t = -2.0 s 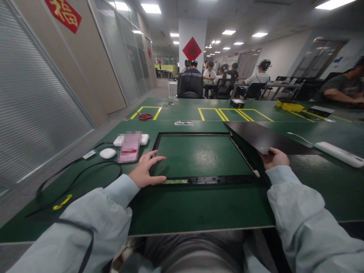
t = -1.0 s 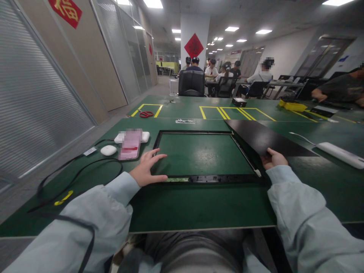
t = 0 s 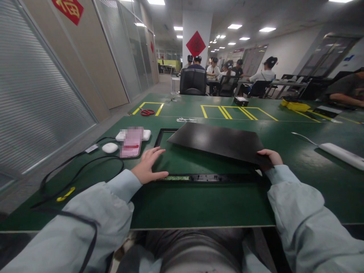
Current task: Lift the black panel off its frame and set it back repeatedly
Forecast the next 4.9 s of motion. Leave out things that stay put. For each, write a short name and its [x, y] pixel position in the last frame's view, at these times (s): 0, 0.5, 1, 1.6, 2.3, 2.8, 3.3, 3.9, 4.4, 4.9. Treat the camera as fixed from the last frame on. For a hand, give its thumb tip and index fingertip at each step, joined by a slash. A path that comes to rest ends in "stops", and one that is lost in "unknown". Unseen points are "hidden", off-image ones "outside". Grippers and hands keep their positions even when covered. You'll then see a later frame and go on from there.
black flat panel: [230, 140] [214, 145] [214, 144] [213, 144] [212, 146] [211, 146] [212, 145] [206, 150] stops
left hand: [168, 173]/[165, 151] [167, 170]/[164, 148] [164, 162]/[158, 145] [162, 159]/[156, 141] [157, 153]/[149, 145] [160, 155]/[153, 148] [163, 158]/[158, 147] [156, 150]/[150, 148] [152, 150]/[148, 147] [150, 148]/[147, 145]

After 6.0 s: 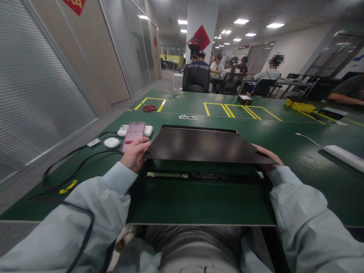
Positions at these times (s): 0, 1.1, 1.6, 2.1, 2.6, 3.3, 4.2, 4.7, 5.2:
left hand: [151, 144]/[146, 140] [156, 151]/[150, 144] [159, 152]/[151, 145] [158, 151]/[150, 145] [158, 151]/[150, 146] [160, 151]/[151, 147] [157, 152]/[154, 150] [155, 152]/[152, 152] [153, 150]/[151, 151]
right hand: [252, 147]/[250, 145] [250, 150]/[249, 147] [249, 150]/[249, 147] [249, 150]/[249, 147] [248, 151]/[249, 148] stops

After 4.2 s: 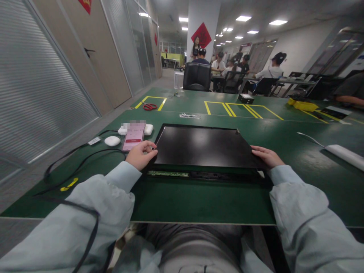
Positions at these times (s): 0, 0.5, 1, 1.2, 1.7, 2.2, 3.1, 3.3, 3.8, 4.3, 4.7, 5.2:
left hand: [158, 151]/[155, 149] [156, 151]/[153, 151] [154, 149]/[152, 150] [152, 147]/[151, 149] [158, 151]/[154, 151] [167, 164]/[167, 157] [167, 168]/[170, 164] [165, 168]/[169, 164] [161, 169]/[165, 164] [160, 167]/[165, 164] [161, 168]/[165, 158] [162, 168]/[166, 161]

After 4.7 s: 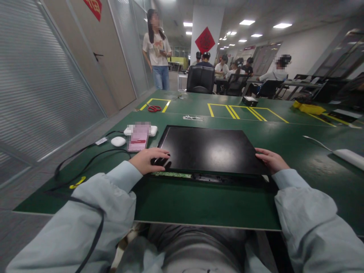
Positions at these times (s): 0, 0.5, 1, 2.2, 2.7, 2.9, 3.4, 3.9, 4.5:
left hand: [165, 169]/[168, 159] [165, 169]/[170, 162] [166, 169]/[169, 161] [166, 168]/[169, 157] [166, 169]/[168, 158] [166, 169]/[168, 158] [166, 169]/[168, 158] [166, 162]/[165, 148] [147, 130]/[135, 114]

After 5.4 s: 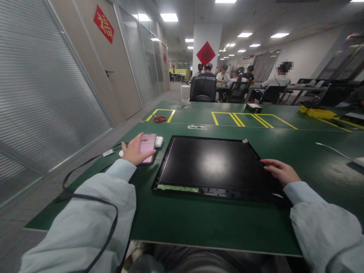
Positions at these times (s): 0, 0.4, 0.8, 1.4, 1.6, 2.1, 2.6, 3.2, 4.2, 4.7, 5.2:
left hand: [153, 149]/[144, 132] [154, 150]/[145, 133] [153, 149]/[145, 132] [153, 150]/[147, 133] [153, 150]/[146, 132] [139, 148]/[138, 134] [137, 150]/[136, 135] [140, 151]/[140, 135] [135, 152]/[139, 137] [136, 153]/[142, 140] [138, 155]/[137, 141]

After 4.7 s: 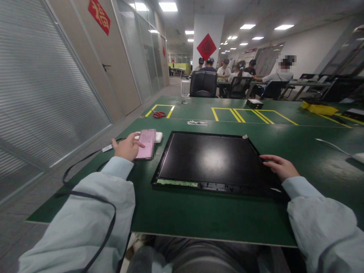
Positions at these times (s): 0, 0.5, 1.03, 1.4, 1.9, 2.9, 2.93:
left hand: [135, 148]/[141, 135] [137, 150]/[136, 137] [139, 152]/[134, 141] [135, 146]/[133, 139] [132, 143]/[134, 135] [160, 161]/[160, 168] [160, 161]/[160, 168]

